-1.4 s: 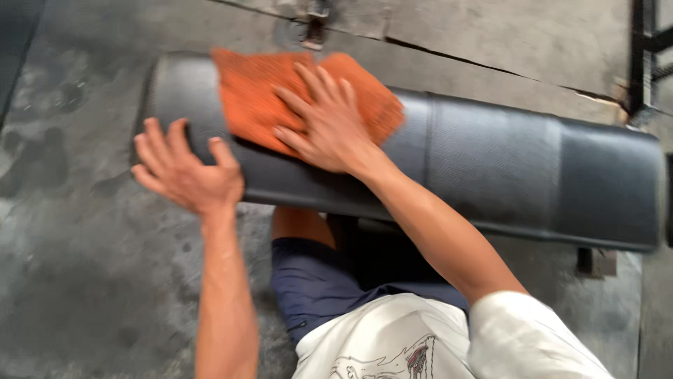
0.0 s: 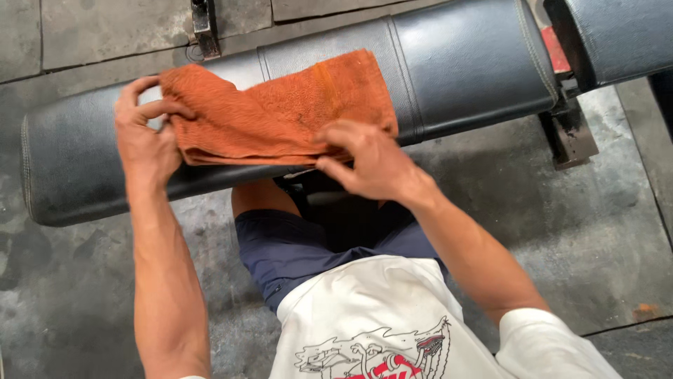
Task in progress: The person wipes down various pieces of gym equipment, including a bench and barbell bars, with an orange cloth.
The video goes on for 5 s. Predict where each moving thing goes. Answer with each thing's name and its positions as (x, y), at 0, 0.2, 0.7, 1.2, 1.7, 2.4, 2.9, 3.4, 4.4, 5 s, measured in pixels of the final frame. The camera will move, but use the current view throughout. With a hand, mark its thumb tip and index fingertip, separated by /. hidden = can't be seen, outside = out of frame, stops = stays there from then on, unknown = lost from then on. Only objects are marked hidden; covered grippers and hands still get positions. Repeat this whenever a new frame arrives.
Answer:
orange cloth: (282, 113) (276, 125) (280, 129) (286, 129) (300, 77) (309, 100) (314, 93) (309, 101) (325, 89) (361, 83)
left hand: (176, 115)/(191, 110) (134, 130)/(158, 108) (261, 163)/(213, 115) (190, 133)/(188, 122) (193, 153)/(211, 101) (261, 98)/(249, 65) (256, 107)/(248, 71) (244, 92)/(205, 76) (261, 47)/outside (406, 63)/(406, 18)
right hand: (318, 163)/(316, 144) (337, 127)/(346, 104) (339, 105)/(346, 65) (379, 68)/(367, 60) (429, 83)/(419, 81) (328, 91)/(337, 53) (250, 103)/(243, 72) (335, 61)/(349, 30) (415, 34)/(396, 32) (393, 65)/(418, 11)

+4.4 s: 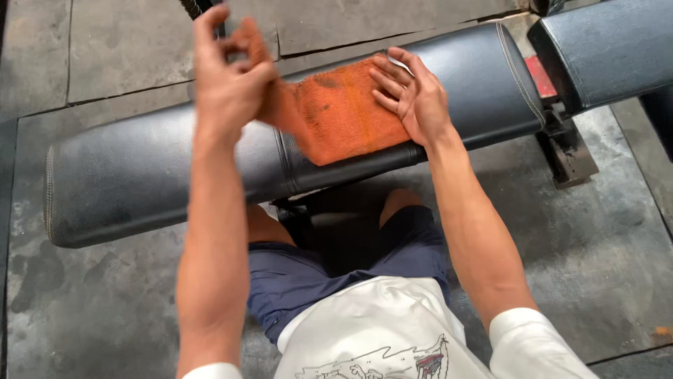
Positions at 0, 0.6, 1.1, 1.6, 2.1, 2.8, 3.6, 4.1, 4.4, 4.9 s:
orange cloth: (326, 107) (361, 101) (360, 107) (369, 106) (420, 83) (431, 126) (518, 92) (437, 77) (455, 98) (521, 37)
left hand: (267, 70)/(233, 14) (401, 81)/(400, 42) (378, 119)/(357, 70) (344, 108)/(334, 61) (192, 155)/(155, 136) (191, 155)/(154, 136) (186, 155)/(157, 137) (172, 160)/(152, 143) (168, 163)/(144, 163) (334, 114)/(309, 87)
right hand: (408, 56)/(391, 54) (389, 84)/(411, 36) (382, 64)/(382, 37) (339, 91)/(345, 61) (372, 82)/(394, 41) (397, 155)/(415, 105) (469, 119)/(490, 58) (398, 97)/(395, 47) (418, 131)/(410, 82) (530, 37)/(530, 7)

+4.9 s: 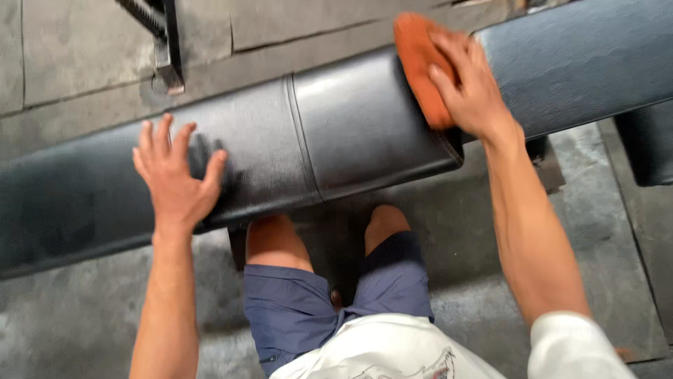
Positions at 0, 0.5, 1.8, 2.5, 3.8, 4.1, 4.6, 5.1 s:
orange cloth: (426, 69) (461, 72) (485, 86) (478, 71) (337, 138) (310, 123) (383, 78) (324, 118)
left hand: (224, 155)/(195, 128) (248, 152)/(216, 124) (248, 150)/(215, 122) (250, 154)/(218, 127) (242, 155)/(213, 126) (239, 155)/(209, 125) (242, 151)/(208, 121) (222, 143)/(197, 119)
right hand: (434, 71)/(434, 36) (452, 76)/(471, 53) (455, 98)/(464, 73) (438, 88)/(453, 61) (282, 172)/(290, 138) (257, 158)/(252, 118) (322, 101)/(336, 64) (297, 177)/(283, 136)

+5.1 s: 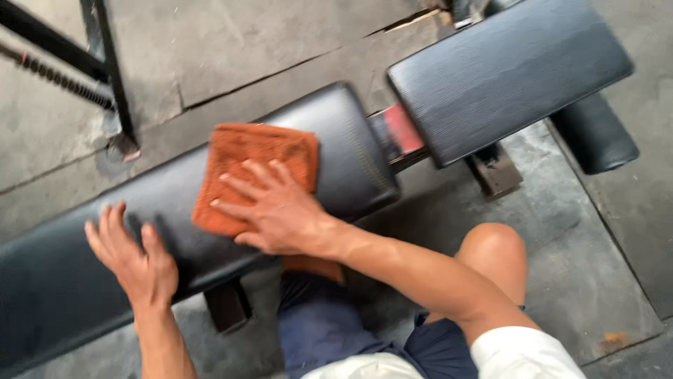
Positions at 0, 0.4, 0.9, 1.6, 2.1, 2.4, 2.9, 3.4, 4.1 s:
orange cloth: (256, 177) (396, 88) (508, 66) (535, 64) (450, 106) (543, 53) (529, 53) (453, 94) (467, 100)
left hand: (147, 229)/(121, 207) (329, 168)/(286, 143) (323, 160)/(271, 144) (323, 166)/(271, 151) (325, 168)/(269, 152) (326, 165)/(271, 151) stops
right hand: (238, 242)/(216, 204) (401, 91)/(377, 65) (451, 99)/(447, 72) (484, 94)/(477, 51) (403, 138)/(395, 100) (482, 58)/(497, 25) (477, 66)/(478, 35) (412, 129)/(402, 93) (421, 143)/(416, 95)

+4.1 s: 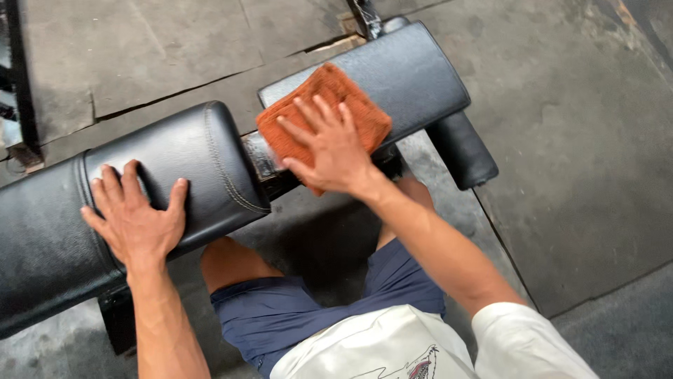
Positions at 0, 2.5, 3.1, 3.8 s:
orange cloth: (324, 124) (352, 164) (351, 156) (371, 149)
right hand: (283, 162)/(276, 118) (344, 170)/(354, 161) (343, 170)/(344, 155) (353, 170)/(345, 137)

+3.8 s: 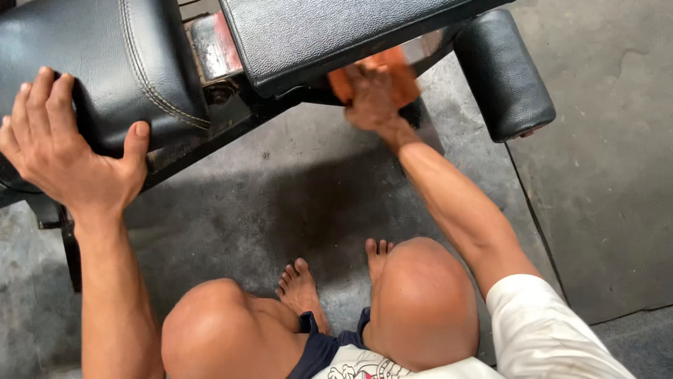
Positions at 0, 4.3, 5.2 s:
orange cloth: (375, 79) (503, 55) outside
left hand: (142, 118)/(71, 79) (155, 137)/(76, 93) unknown
right hand: (351, 106)/(342, 60) (451, 50)/outside (307, 47)/outside

